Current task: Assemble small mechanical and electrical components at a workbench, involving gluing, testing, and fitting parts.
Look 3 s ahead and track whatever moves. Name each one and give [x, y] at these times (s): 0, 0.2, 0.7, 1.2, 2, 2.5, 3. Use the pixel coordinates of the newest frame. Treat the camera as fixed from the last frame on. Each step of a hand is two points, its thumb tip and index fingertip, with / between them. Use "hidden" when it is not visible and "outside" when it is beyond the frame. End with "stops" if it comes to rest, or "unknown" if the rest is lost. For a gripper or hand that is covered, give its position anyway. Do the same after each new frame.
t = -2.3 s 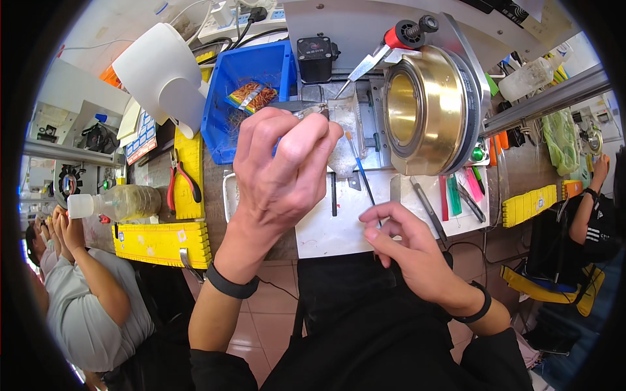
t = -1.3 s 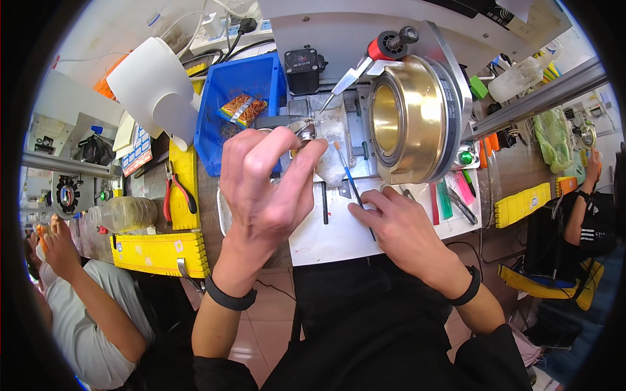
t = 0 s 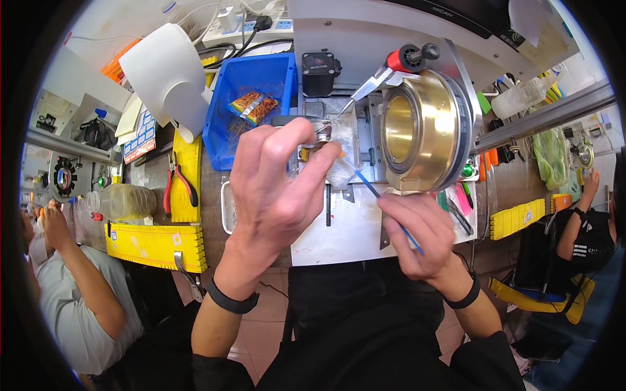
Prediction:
blue-handled small brush: [379, 198] [398, 203] [385, 184] [366, 191] [354, 188] stops
right hand: [392, 219]/[385, 201] [426, 239]/[417, 222] [419, 221]/[408, 200] [388, 222]/[375, 199] [459, 202]/[468, 172] [472, 206]/[482, 189] [470, 210]/[479, 191]

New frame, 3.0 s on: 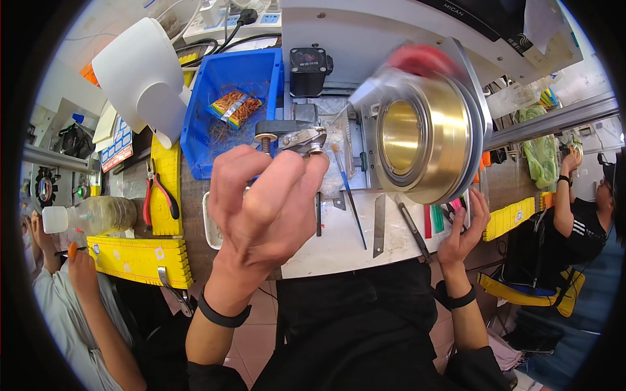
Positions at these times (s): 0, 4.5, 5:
left hand: [301, 164]/[311, 164] [281, 135]/[281, 122] [285, 132]/[281, 120]

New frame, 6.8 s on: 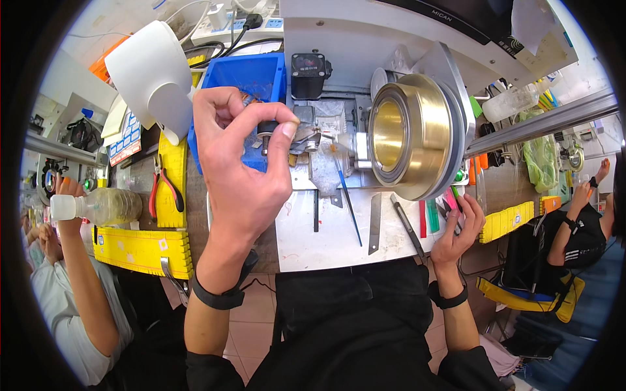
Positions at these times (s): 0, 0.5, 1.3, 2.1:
left hand: [283, 131]/[281, 121] [284, 131]/[282, 122] [283, 133]/[281, 124] [282, 115]/[279, 106]

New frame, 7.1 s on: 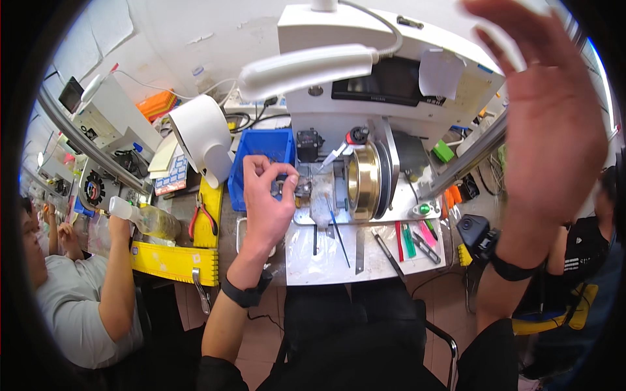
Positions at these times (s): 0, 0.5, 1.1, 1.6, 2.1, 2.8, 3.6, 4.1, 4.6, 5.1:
white gooseneck lamp: [307, 70] [314, 79] [314, 67] [323, 55] stops

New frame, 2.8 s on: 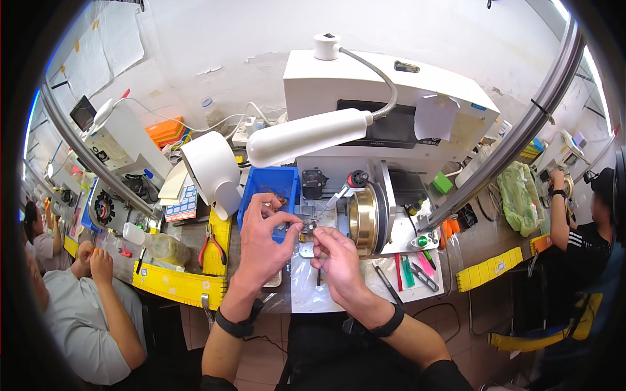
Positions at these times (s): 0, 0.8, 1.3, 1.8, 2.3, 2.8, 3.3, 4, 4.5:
thin copper wire: [307, 228] [310, 228] [312, 228] hidden hidden hidden hidden hidden [318, 215]
left hand: [297, 229]/[294, 223] [313, 251]/[308, 250] [299, 231]/[302, 222] [327, 235]/[328, 224] [324, 232]/[322, 225] [327, 231]/[323, 220] [323, 228]/[321, 216] [303, 221]/[306, 218] [308, 215]/[308, 213]
right hand: [320, 230]/[314, 233] [318, 232]/[312, 234] [322, 233]/[317, 236] [342, 225]/[333, 229] [338, 223]/[329, 226] [339, 227]/[329, 228] [338, 239]/[332, 242] [346, 276]/[344, 278] [385, 280]/[388, 277]

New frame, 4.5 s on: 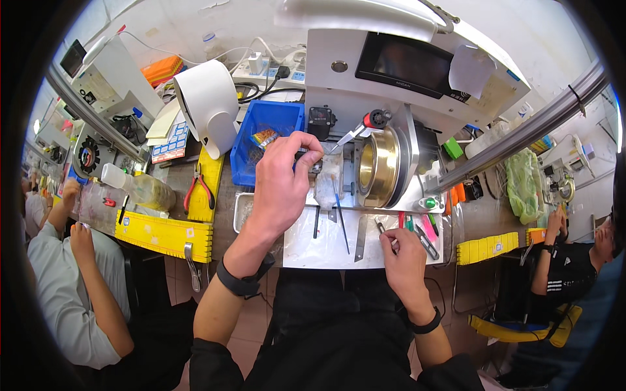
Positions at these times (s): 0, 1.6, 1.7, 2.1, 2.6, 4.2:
dark metal thread snips: [426, 242] [430, 238] [430, 240] [336, 195] [333, 186] [406, 244]
left hand: [312, 154]/[312, 151] [313, 150]/[310, 148] [314, 150]/[311, 147] [316, 152]/[314, 150] [316, 151]/[315, 148] [257, 169]/[250, 167]
right hand: [386, 238]/[389, 236] [429, 244]/[432, 234] [432, 245]/[435, 235] [336, 207]/[345, 177] [330, 184]/[334, 162] [390, 237]/[392, 227]

